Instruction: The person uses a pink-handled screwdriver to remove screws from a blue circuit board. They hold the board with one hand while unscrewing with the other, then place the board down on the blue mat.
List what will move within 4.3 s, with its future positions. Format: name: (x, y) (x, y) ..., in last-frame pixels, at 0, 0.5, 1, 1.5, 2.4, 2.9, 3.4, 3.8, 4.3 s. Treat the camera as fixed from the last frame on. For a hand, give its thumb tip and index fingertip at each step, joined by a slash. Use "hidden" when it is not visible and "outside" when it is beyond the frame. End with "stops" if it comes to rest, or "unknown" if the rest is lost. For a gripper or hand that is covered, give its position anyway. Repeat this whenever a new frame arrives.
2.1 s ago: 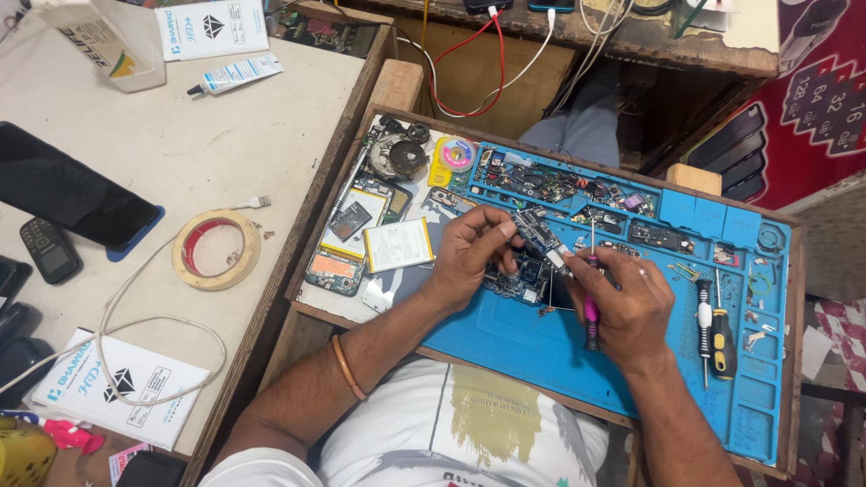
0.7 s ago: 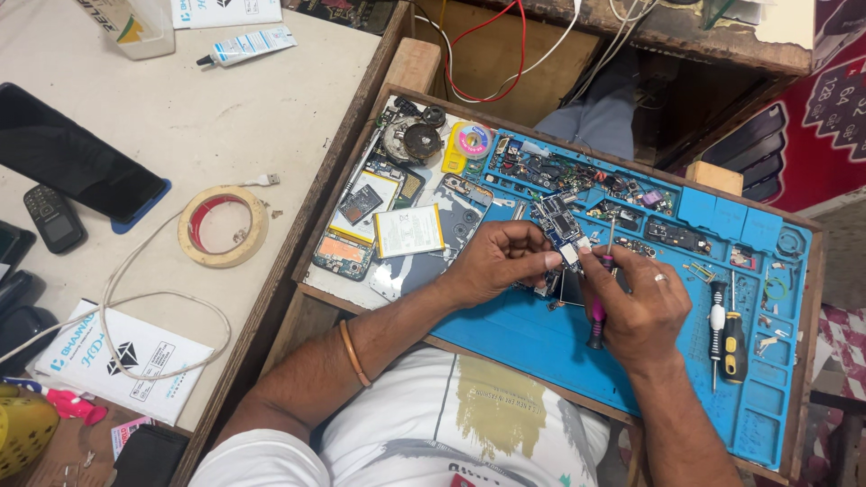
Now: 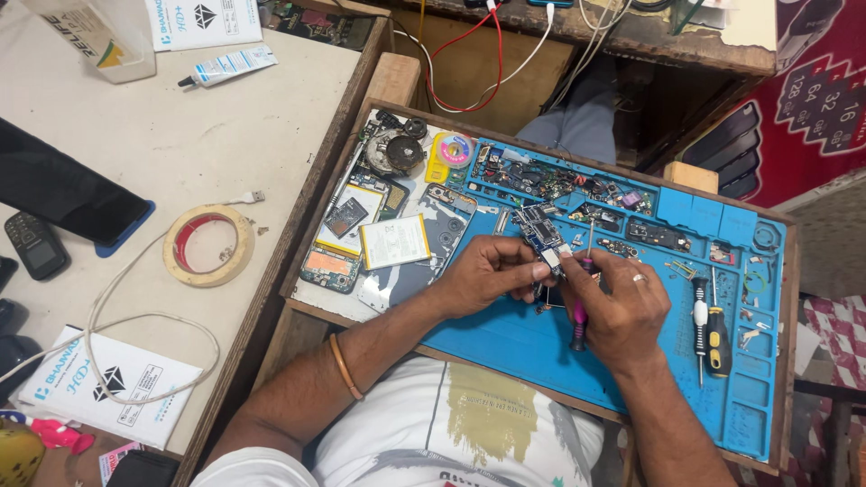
blue circuit board: (543, 235) (542, 236) (560, 257) (564, 252) (572, 241) stops
pink-handled screwdriver: (580, 306) (584, 299) (638, 273) (650, 272) (655, 274) (647, 276) (632, 274) stops
left hand: (538, 271)/(544, 276) (534, 269)/(538, 272) (528, 274)/(524, 282) (535, 288)/(536, 282) (531, 261)/(539, 262) (531, 263)/(536, 262) (529, 258)/(534, 255) (532, 260)/(535, 261) (525, 248)/(529, 254)
right hand: (561, 282)/(563, 256) (556, 282)/(567, 253) (601, 253)/(594, 233) (600, 270)/(614, 232) (602, 268)/(626, 234) (591, 267)/(612, 234) (591, 259)/(599, 236) (603, 255)/(602, 238) (598, 258)/(599, 242)

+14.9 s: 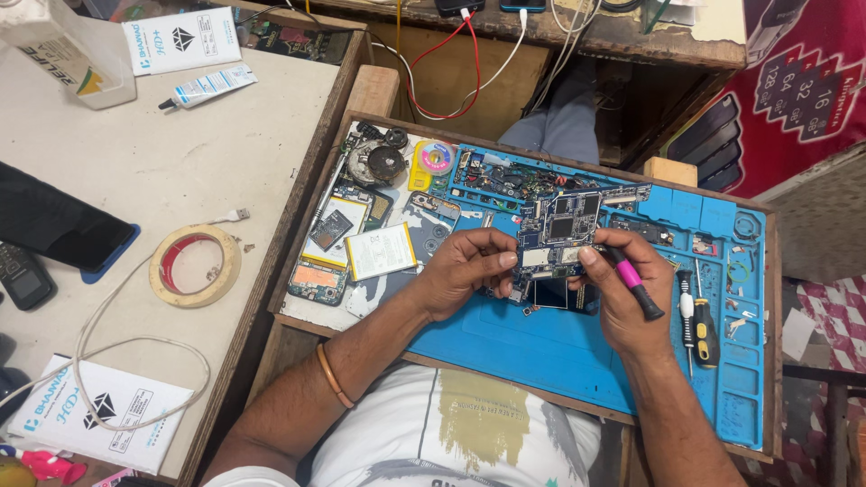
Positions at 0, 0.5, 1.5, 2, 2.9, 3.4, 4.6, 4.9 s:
pink-handled screwdriver: (628, 273) (632, 273) (633, 273) (632, 275) (627, 274) (624, 274) (620, 275) (608, 280)
left hand: (511, 257)/(518, 259) (514, 261)/(523, 259) (516, 269)/(523, 263) (514, 264)/(522, 262) (508, 253)/(513, 258) (503, 243)/(513, 247) (498, 240)/(507, 242) (492, 232)/(518, 224)
right hand: (589, 253)/(590, 238) (592, 253)/(596, 236) (594, 252)/(596, 235) (592, 252)/(595, 236) (587, 253)/(589, 236) (586, 255)/(587, 239) (582, 256)/(582, 240) (569, 260)/(571, 248)

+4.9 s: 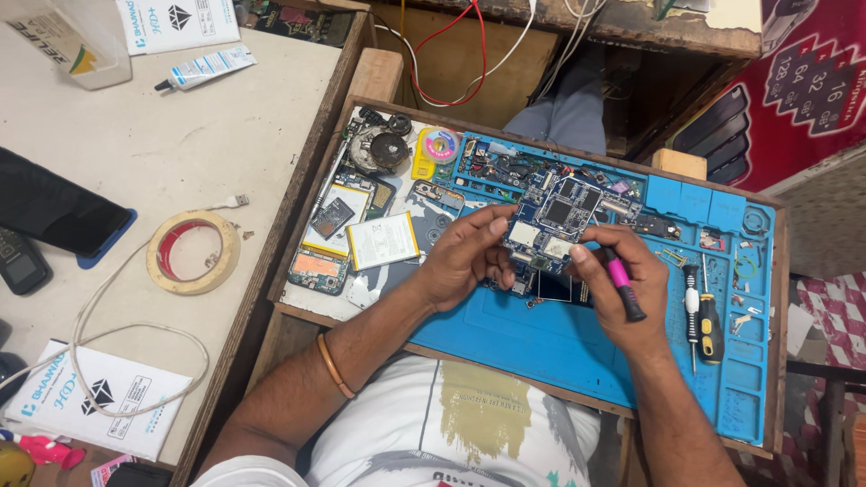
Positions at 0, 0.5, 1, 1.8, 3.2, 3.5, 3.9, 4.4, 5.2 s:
blue circuit board: (552, 222) (525, 216) (530, 224) (524, 217) (529, 225) stops
pink-handled screwdriver: (617, 273) (617, 289) (613, 299) (580, 283) (586, 280) (583, 283) (573, 285) (577, 286) (599, 277)
left hand: (499, 223)/(526, 216) (506, 220)/(520, 218) (512, 230)/(525, 226) (507, 224)/(519, 223) (515, 236)/(522, 234) (513, 237)/(521, 233) (515, 242)/(522, 235) (524, 247)/(524, 247) (520, 240)/(528, 235)
right hand: (578, 252)/(580, 240) (584, 253)/(606, 231) (573, 260)/(585, 253) (555, 268)/(563, 245) (562, 263)/(568, 241) (560, 264)/(567, 241) (547, 271)/(552, 250) (553, 267)/(559, 248) (574, 256)/(577, 237)

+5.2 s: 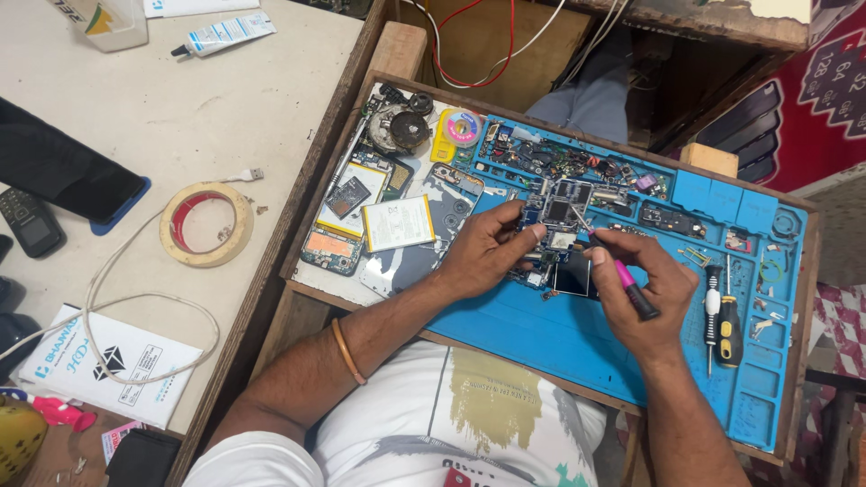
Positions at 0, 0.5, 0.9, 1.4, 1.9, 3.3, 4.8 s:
blue circuit board: (555, 219) (544, 214) (542, 215) (547, 221) (552, 224) (529, 199) (551, 240)
pink-handled screwdriver: (622, 273) (597, 282) (603, 281) (597, 287) (605, 286) (600, 273) (635, 258)
left hand: (540, 231)/(548, 226) (530, 225)/(542, 217) (529, 223)/(538, 216) (535, 231)/(538, 229) (540, 236)/(543, 234) (521, 214)/(520, 187) (547, 255)/(557, 248)
right hand: (597, 250)/(602, 231) (574, 264)/(579, 245) (581, 262)/(584, 245) (572, 268)/(573, 252) (579, 261)/(579, 250) (575, 255)/(581, 239) (601, 237)/(613, 220)

